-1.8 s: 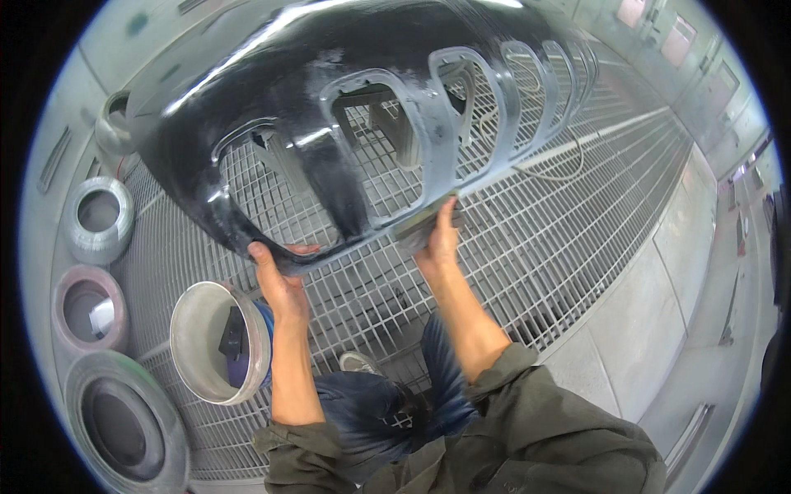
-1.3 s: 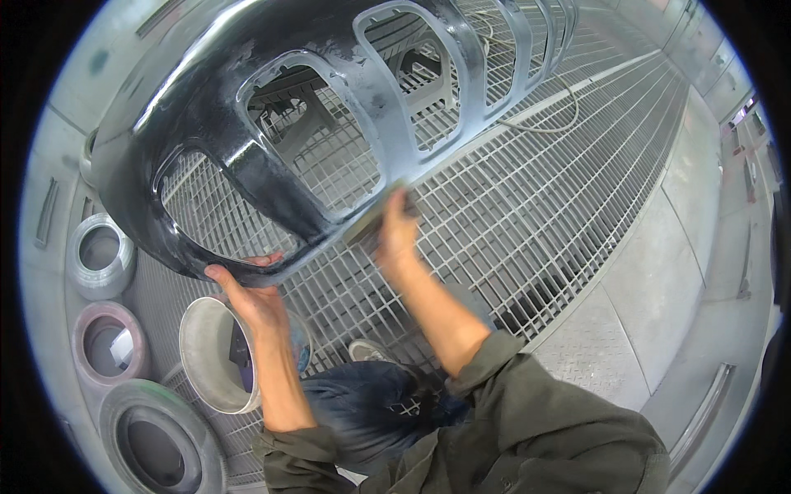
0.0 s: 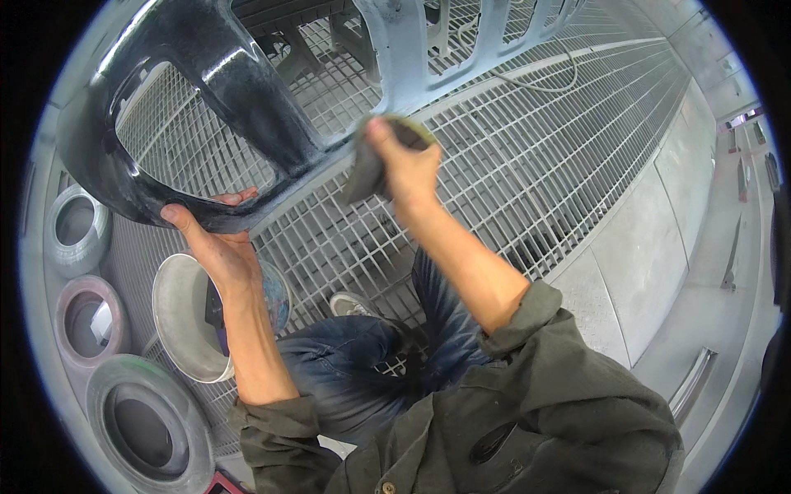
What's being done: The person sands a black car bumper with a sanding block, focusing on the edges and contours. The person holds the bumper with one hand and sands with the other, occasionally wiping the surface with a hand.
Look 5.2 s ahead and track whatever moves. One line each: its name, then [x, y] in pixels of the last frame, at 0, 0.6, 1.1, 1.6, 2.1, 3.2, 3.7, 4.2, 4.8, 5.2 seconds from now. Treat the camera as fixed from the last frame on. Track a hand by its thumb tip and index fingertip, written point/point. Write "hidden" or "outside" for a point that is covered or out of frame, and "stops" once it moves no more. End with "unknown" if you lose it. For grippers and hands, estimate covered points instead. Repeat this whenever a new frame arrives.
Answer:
yellow sanding block with gray sandpaper: [381, 156] [369, 183] [356, 162] [349, 166] [402, 140] outside [435, 73] [420, 19] [433, 79] [387, 153]
left hand: [162, 213]/[198, 181] [163, 211]/[191, 181] [167, 209]/[208, 183] [169, 207]/[225, 187] [172, 205]/[225, 187] [180, 211]/[240, 201] [183, 206]/[243, 201] [181, 206]/[237, 200] [179, 204]/[246, 198] [175, 205]/[231, 192]
right hand: [379, 113]/[381, 116] [354, 146]/[359, 145] [331, 139]/[342, 141] [328, 142]/[340, 138] [398, 107]/[400, 113] outside [402, 55]/[424, 54] [378, 7]/[412, 6] [409, 65]/[431, 65] [389, 114]/[392, 123]

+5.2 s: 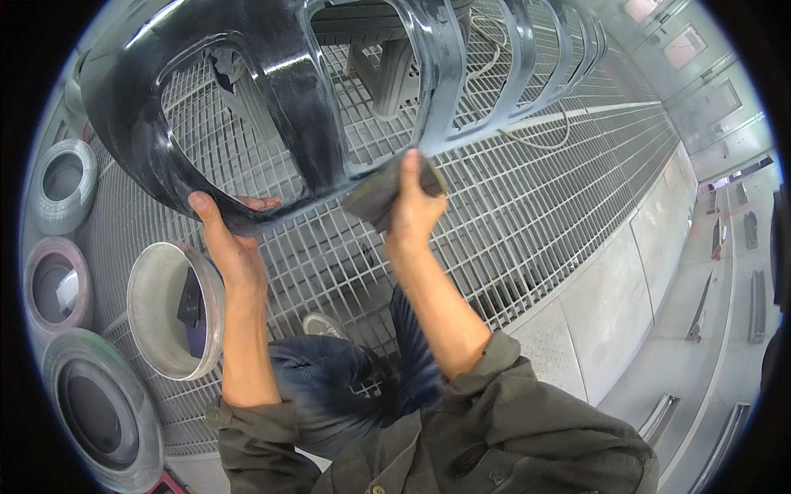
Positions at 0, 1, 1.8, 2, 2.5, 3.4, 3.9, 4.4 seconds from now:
yellow sanding block with gray sandpaper: [393, 189] [371, 130] outside outside outside [376, 25] outside [343, 26]
left hand: [190, 195]/[243, 196] [197, 197]/[257, 207] [219, 189]/[272, 204] [221, 189]/[275, 204] [218, 191]/[271, 203] [216, 188]/[274, 206] stops
right hand: [404, 154]/[401, 162] [339, 99]/[361, 107] outside [353, 9]/outside [370, 6]/outside [397, 41]/outside [409, 14]/outside [358, 51]/[323, 21]

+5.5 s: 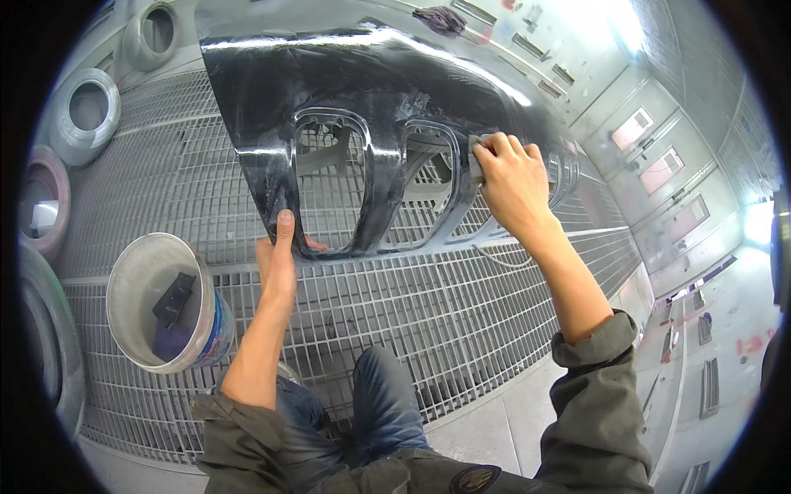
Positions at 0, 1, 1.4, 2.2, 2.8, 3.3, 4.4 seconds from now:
yellow sanding block with gray sandpaper: [478, 161] [496, 157] [428, 141] [404, 181] [398, 258] [486, 132] [442, 274]
left hand: [282, 209]/[306, 242] [277, 210]/[301, 243] [275, 211]/[304, 247] [273, 209]/[304, 247] [275, 207]/[300, 244] [271, 206]/[301, 241] [249, 205]/[274, 222]
right hand: [486, 168]/[480, 156] [503, 175]/[492, 141] [431, 154]/[437, 132] [414, 204]/[404, 162] [386, 278]/[382, 244] [469, 159]/[459, 133] [433, 286]/[450, 257]

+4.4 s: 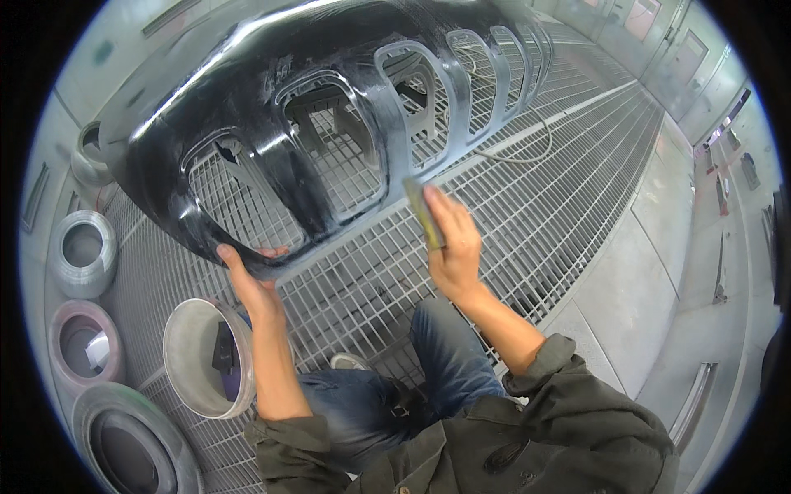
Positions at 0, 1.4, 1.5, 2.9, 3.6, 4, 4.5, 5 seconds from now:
yellow sanding block with gray sandpaper: [425, 212] [412, 200] [421, 206] [414, 206] [384, 206] [402, 193] [407, 187] [426, 187]
left hand: [214, 248]/[250, 244] [217, 255]/[258, 255] [218, 256]/[260, 257] [223, 251]/[269, 253] [215, 254]/[270, 252] [207, 270]/[256, 255] [208, 269]/[260, 258] [207, 267]/[247, 246]
right hand: [424, 229]/[423, 192] [415, 231]/[419, 187] [426, 225]/[434, 186] [423, 234]/[418, 227] [416, 189]/[396, 193] [431, 182]/[400, 181] [435, 179]/[401, 180] [459, 171]/[430, 178]

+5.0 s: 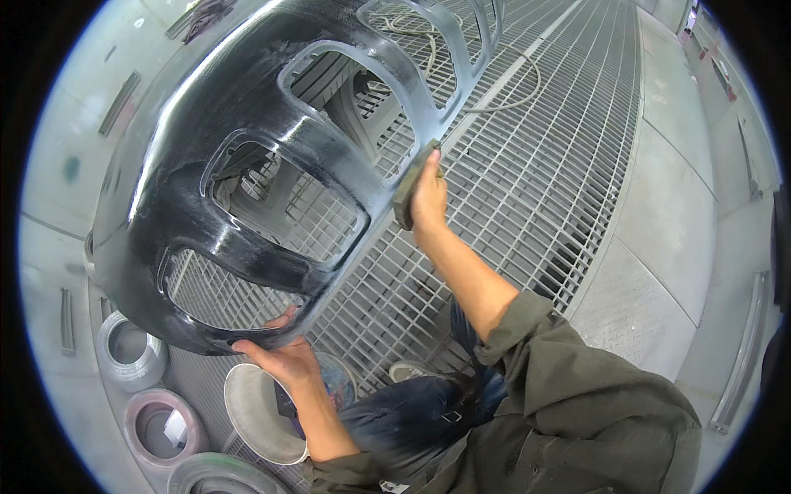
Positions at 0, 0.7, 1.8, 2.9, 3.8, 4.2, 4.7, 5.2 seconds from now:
yellow sanding block with gray sandpaper: [413, 183] [360, 244] [303, 197] [229, 134] [446, 170] [364, 115] [381, 141] [383, 164]
left hand: [229, 351]/[259, 315] [228, 350]/[263, 318] [222, 355]/[270, 331] [231, 350]/[257, 320] [324, 274]/[340, 267] [343, 237]/[354, 227] [345, 239]/[356, 232] [332, 247]/[351, 235]
right hand: [441, 154]/[415, 170] [359, 258]/[359, 216] [319, 248]/[321, 176] [261, 167]/[231, 110] [452, 149]/[435, 142] [331, 118]/[342, 111] [348, 136]/[358, 131] [366, 159]/[375, 156]

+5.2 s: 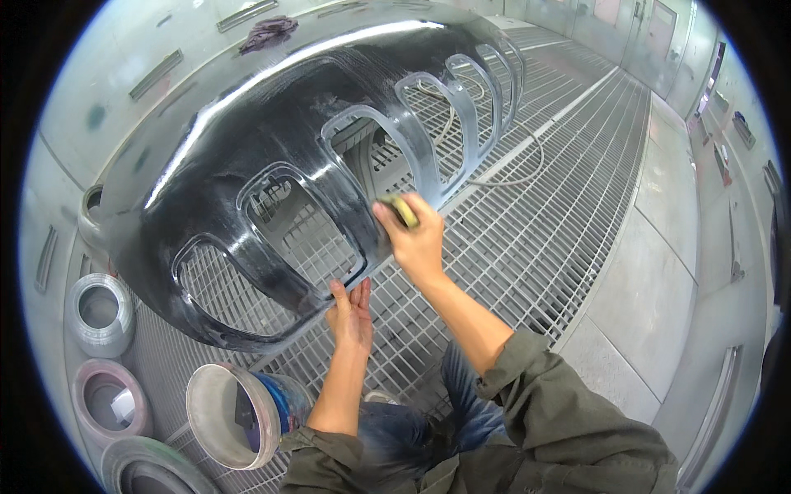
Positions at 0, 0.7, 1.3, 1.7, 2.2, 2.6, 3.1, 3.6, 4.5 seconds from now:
yellow sanding block with gray sandpaper: [394, 217] [424, 273] [420, 252] [417, 113] [444, 192] [439, 159] [446, 180] [396, 98] [365, 132]
left hand: [332, 277]/[349, 271] [330, 280]/[346, 271] [326, 280]/[341, 269] [336, 279]/[349, 271] [333, 281]/[346, 272] [330, 285]/[344, 274] [338, 282]/[348, 273] [352, 277]/[351, 276] [356, 271]/[357, 271]
right hand: [381, 210]/[389, 208] [408, 266]/[419, 263] [403, 239]/[414, 233] [393, 119]/[413, 110] [430, 177]/[444, 181] [419, 150]/[434, 149] [428, 176]/[442, 171] [377, 111]/[394, 98] [381, 134]/[356, 123]

